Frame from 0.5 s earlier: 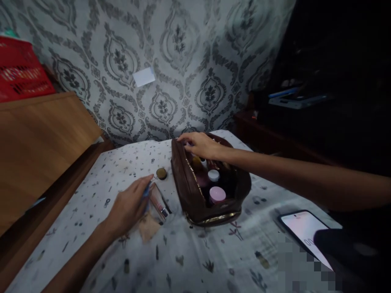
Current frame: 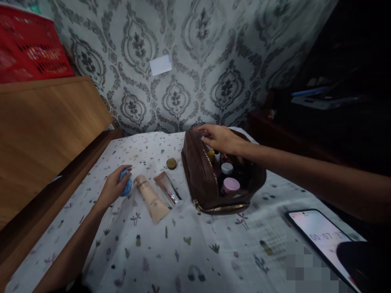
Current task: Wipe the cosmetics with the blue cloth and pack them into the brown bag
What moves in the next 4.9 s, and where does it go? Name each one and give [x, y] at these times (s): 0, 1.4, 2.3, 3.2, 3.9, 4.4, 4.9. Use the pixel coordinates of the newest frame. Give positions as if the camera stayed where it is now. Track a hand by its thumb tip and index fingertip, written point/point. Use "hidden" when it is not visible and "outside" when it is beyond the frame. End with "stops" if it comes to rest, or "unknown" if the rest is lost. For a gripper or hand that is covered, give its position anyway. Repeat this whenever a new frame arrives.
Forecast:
blue cloth: [126, 184] [146, 194] stops
left hand: [131, 171]/[131, 166] [151, 183]/[152, 181] [150, 186]/[150, 182] stops
right hand: [203, 138]/[195, 130] [219, 149]/[217, 150] [224, 148]/[222, 149] [230, 149]/[215, 135] [218, 164]/[209, 155] [217, 154]/[205, 156] [228, 148]/[225, 148]

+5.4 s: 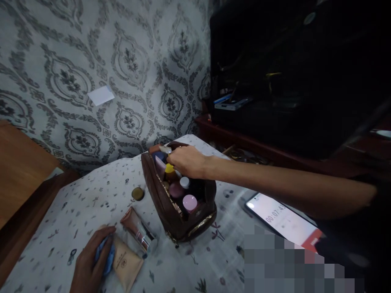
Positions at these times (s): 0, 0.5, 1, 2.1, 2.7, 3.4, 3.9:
blue cloth: [106, 254] [106, 254] [106, 253] [122, 260] [117, 280] outside outside
small dark jar with gold lid: [138, 194] [138, 194] [138, 194] [139, 234] [140, 244] [148, 262] [140, 264]
left hand: [110, 240]/[114, 230] [110, 239]/[114, 230] [110, 237]/[114, 228] [130, 239]/[133, 233] [116, 239]/[127, 248] [127, 251]/[131, 269] [122, 253]/[133, 252]
right hand: [176, 164]/[173, 166] [174, 166]/[172, 168] [175, 166]/[173, 169] [125, 265]/[125, 241] [124, 287]/[130, 244] [141, 287]/[128, 265] outside/[124, 266]

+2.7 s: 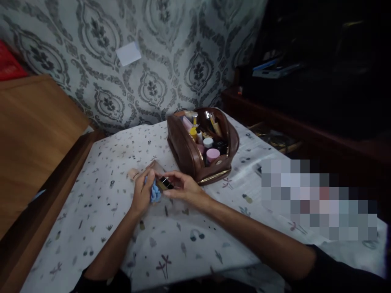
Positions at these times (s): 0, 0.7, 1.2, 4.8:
blue cloth: [155, 193] [160, 205] [158, 202] [173, 146]
small dark jar with gold lid: [165, 183] [170, 195] [166, 194] hidden
left hand: [155, 169]/[160, 179] [162, 178]/[163, 191] [161, 176]/[166, 180] [181, 132]/[179, 136]
right hand: [163, 195]/[161, 177] [168, 203]/[160, 189] [161, 211]/[159, 187] [198, 139]/[190, 135]

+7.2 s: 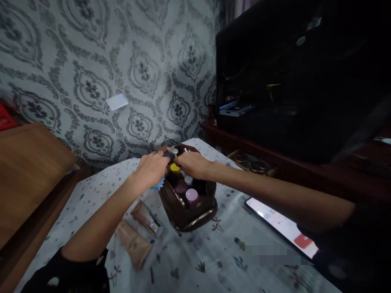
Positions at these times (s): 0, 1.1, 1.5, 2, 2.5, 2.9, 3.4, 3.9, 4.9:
blue cloth: [159, 184] [160, 183] [158, 180] [157, 180] [156, 181] [146, 187] [128, 237] [123, 241] [100, 236]
small white tube: hidden [180, 166] [176, 167] [176, 174] [173, 179] [175, 186] [175, 186] [175, 186] hidden
left hand: [161, 164]/[166, 165] [160, 163]/[167, 165] [156, 164]/[166, 164] [156, 164]/[165, 164] [156, 164]/[165, 164] [145, 171]/[154, 167] [129, 213]/[137, 211] [122, 219]/[130, 215] [89, 223]/[95, 218]
right hand: [183, 166]/[179, 166] [179, 150]/[175, 151] [179, 160]/[173, 160] [180, 181]/[177, 183] [182, 191]/[181, 198] [184, 179]/[178, 183] [180, 196]/[185, 202] [180, 191]/[184, 204] outside

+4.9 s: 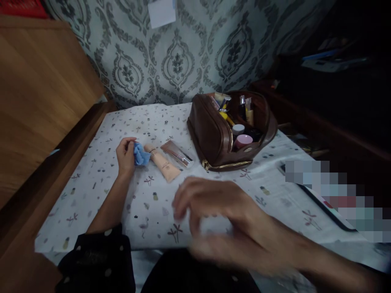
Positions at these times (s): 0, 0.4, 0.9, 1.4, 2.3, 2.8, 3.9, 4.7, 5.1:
blue cloth: [141, 154] [163, 158] [177, 159] [182, 179] [165, 166] hidden [161, 165] [151, 163] [152, 163]
rose-gold tube with silver cap: [177, 153] [176, 153] [186, 161] [188, 160] [172, 171] [172, 163] [164, 161] [173, 171] [173, 164]
left hand: [132, 141]/[136, 140] [164, 154]/[165, 147] [180, 155]/[182, 147] [180, 155]/[183, 164] [168, 148]/[165, 147] unknown
right hand: [181, 224]/[181, 224] [184, 165]/[181, 151] [183, 166]/[183, 154] [190, 159]/[192, 150] [174, 174]/[171, 174] [175, 171]/[169, 168] [170, 188]/[169, 170] [176, 173]/[175, 178] [173, 177]/[173, 173]

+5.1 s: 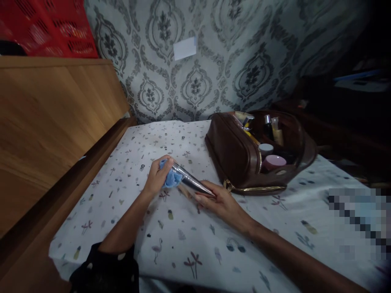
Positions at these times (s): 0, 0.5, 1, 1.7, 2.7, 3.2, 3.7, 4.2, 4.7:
blue cloth: [171, 177] [166, 177] [168, 177] [167, 175] [189, 188] [173, 193] [181, 186] [185, 186] [170, 178]
rose-gold tube with silver cap: [192, 181] [194, 182] [196, 182] [187, 180] [195, 171] [187, 182] [199, 190] [204, 187] [195, 182]
left hand: [174, 156]/[174, 170] [175, 161]/[179, 157] [176, 161]/[176, 158] [174, 159]/[172, 158] [195, 172]/[193, 178] [187, 190]/[189, 177] [187, 191]/[197, 170] [198, 196]/[191, 184] [178, 165]/[173, 175]
right hand: [193, 195]/[191, 190] [198, 187]/[195, 192] [203, 179]/[203, 191] [193, 206]/[191, 183] [197, 192]/[190, 182] [199, 197]/[201, 171] [199, 209]/[202, 187] [200, 196]/[206, 183] [201, 188]/[208, 180]

